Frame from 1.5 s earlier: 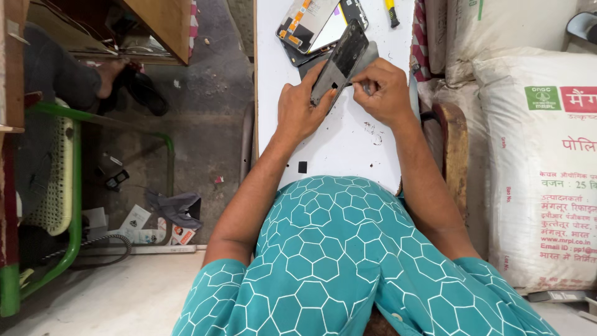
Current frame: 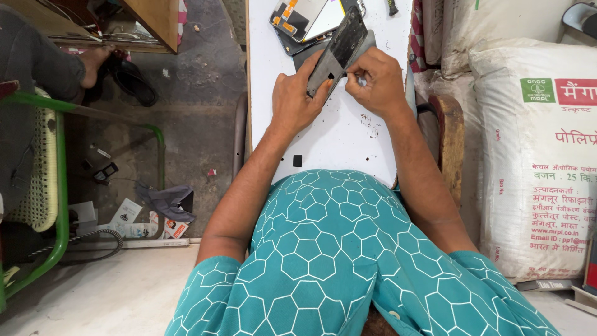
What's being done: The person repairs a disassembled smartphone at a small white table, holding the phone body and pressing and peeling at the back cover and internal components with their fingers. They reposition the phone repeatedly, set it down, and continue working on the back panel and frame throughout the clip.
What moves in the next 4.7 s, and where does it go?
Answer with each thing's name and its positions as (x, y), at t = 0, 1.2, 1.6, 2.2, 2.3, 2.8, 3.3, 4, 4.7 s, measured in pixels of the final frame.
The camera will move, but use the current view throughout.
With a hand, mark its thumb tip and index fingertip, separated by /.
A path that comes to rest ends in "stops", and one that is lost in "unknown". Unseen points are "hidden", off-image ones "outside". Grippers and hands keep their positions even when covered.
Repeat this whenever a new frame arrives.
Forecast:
right hand: (350, 74)/(352, 71) (351, 69)/(353, 68) (353, 68)/(355, 68) (350, 73)/(350, 68) (350, 73)/(351, 70) (351, 74)/(351, 71) (347, 77)/(349, 75) (344, 84)/(345, 83) (353, 72)/(354, 70)

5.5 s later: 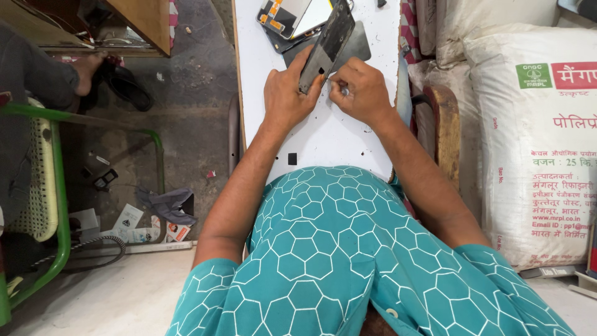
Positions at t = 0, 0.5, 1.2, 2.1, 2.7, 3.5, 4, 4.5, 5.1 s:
small metal blade: (329, 79) (343, 57) (333, 72) (347, 49) hidden hidden (320, 106) (317, 107) (320, 102)
right hand: (335, 83)/(336, 80) (347, 61)/(347, 57) (338, 75)/(340, 72) (351, 55)/(353, 53) (340, 76)/(340, 73) (341, 65)/(341, 62) (322, 109)/(322, 103) stops

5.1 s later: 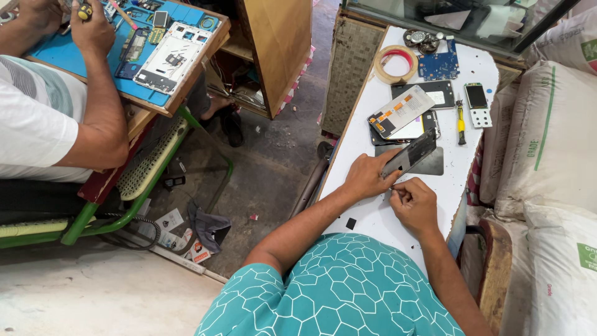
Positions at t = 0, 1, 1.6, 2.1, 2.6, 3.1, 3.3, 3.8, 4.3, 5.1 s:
small metal blade: (392, 189) (433, 186) (433, 187) (431, 187) (433, 171) (435, 156) (432, 156) (436, 150) (432, 153) (429, 154)
right hand: (393, 193)/(394, 189) (437, 190)/(437, 186) (436, 190)/(439, 186) (433, 191)/(434, 188) (443, 171)/(443, 168) (438, 160)/(438, 155) (436, 159)/(437, 155) (439, 154)/(439, 152) (435, 156)/(437, 154) (434, 158)/(435, 155)

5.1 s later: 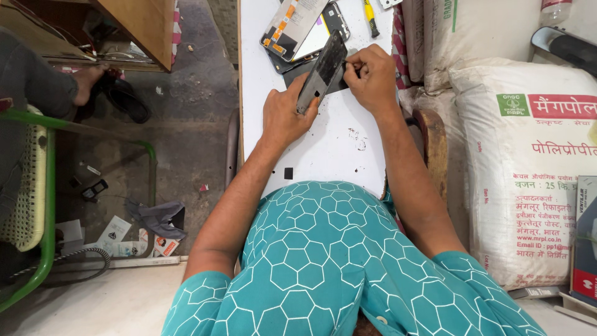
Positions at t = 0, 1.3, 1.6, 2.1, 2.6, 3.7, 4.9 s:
grey and black phone frame: (322, 73) (323, 74) (316, 66) (285, 53) (308, 72) (320, 84) (304, 82)
small metal blade: (344, 62) hidden (363, 69) (363, 70) (354, 76) (344, 80) (343, 79)
left hand: (315, 103)/(311, 75) (316, 102)/(313, 76) (312, 93)/(300, 71) (294, 87)/(283, 67) (319, 107)/(306, 80) (322, 120)/(317, 95) (315, 107)/(302, 83)
right hand: (350, 64)/(350, 60) (335, 90)/(336, 89) (362, 73)/(363, 72) (364, 74)/(366, 72) (355, 78)/(355, 78) (346, 83)/(348, 82) (347, 84)/(347, 81)

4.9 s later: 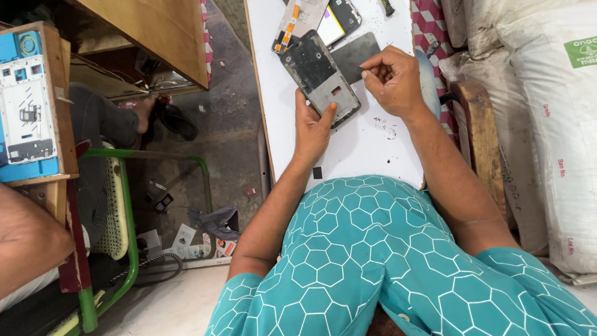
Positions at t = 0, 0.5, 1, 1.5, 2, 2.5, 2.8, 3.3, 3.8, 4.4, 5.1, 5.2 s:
grey and black phone frame: (320, 80) (317, 91) (331, 81) (330, 95) (277, 73) (291, 73) (295, 72) (299, 69) (300, 69) (299, 69) (292, 75) (292, 75)
thin glossy black sheet: (351, 61) (351, 61) (351, 61) (351, 61) (351, 61) (351, 61) (351, 61) (351, 61) (351, 61) (348, 71) (479, 43) (527, 40)
small metal blade: (361, 69) (365, 66) (403, 41) (401, 42) (389, 47) hidden hidden hidden hidden hidden hidden hidden
left hand: (335, 103)/(319, 82) (331, 102)/(319, 90) (340, 84)/(330, 77) (338, 94)/(327, 88) (291, 71)/(285, 62) (302, 75)/(292, 63) (307, 74)/(297, 64) (308, 68)/(302, 61) (308, 70)/(305, 62) (308, 70)/(305, 65) (302, 76)/(293, 64) (303, 76)/(293, 64)
right hand: (365, 73)/(364, 70) (368, 70)/(368, 68) (402, 48)/(405, 47) (400, 49)/(404, 47) (390, 52)/(394, 49) (379, 59)/(386, 44) (388, 54)/(387, 51) (375, 54)/(406, 27) (391, 58)/(409, 41) (385, 62)/(400, 47) (523, 46)/(529, 50) (563, 45)/(566, 50)

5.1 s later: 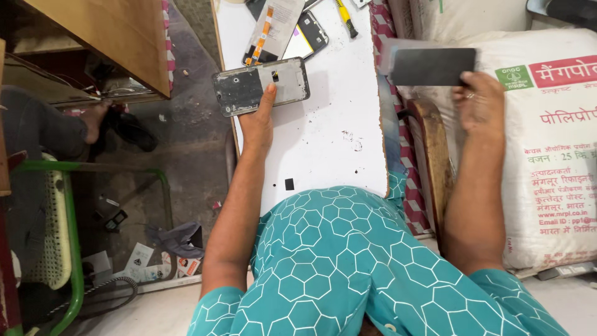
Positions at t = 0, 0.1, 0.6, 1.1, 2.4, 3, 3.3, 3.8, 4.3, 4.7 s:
grey and black phone frame: (261, 87) (261, 87) (259, 88) (258, 86) (197, 114) (233, 111) (257, 110) (265, 114) (263, 113) (268, 118)
thin glossy black sheet: (432, 66) (470, 66) (541, 60) (459, 114) (391, 108) (509, 101) (501, 117) (488, 142) (444, 109) (379, 40)
left hand: (272, 88)/(262, 77) (272, 89)/(262, 76) (271, 90)/(258, 78) (269, 89)/(257, 78) (206, 114)/(199, 102) (242, 111)/(242, 111) (264, 110)/(257, 105) (276, 114)/(268, 109) (274, 113)/(268, 112) (282, 119)/(270, 113)
right hand: (466, 71)/(470, 75) (497, 72)/(499, 75) (539, 82)/(540, 79) (468, 112)/(473, 105) (394, 75)/(393, 67) (491, 83)/(495, 93) unknown

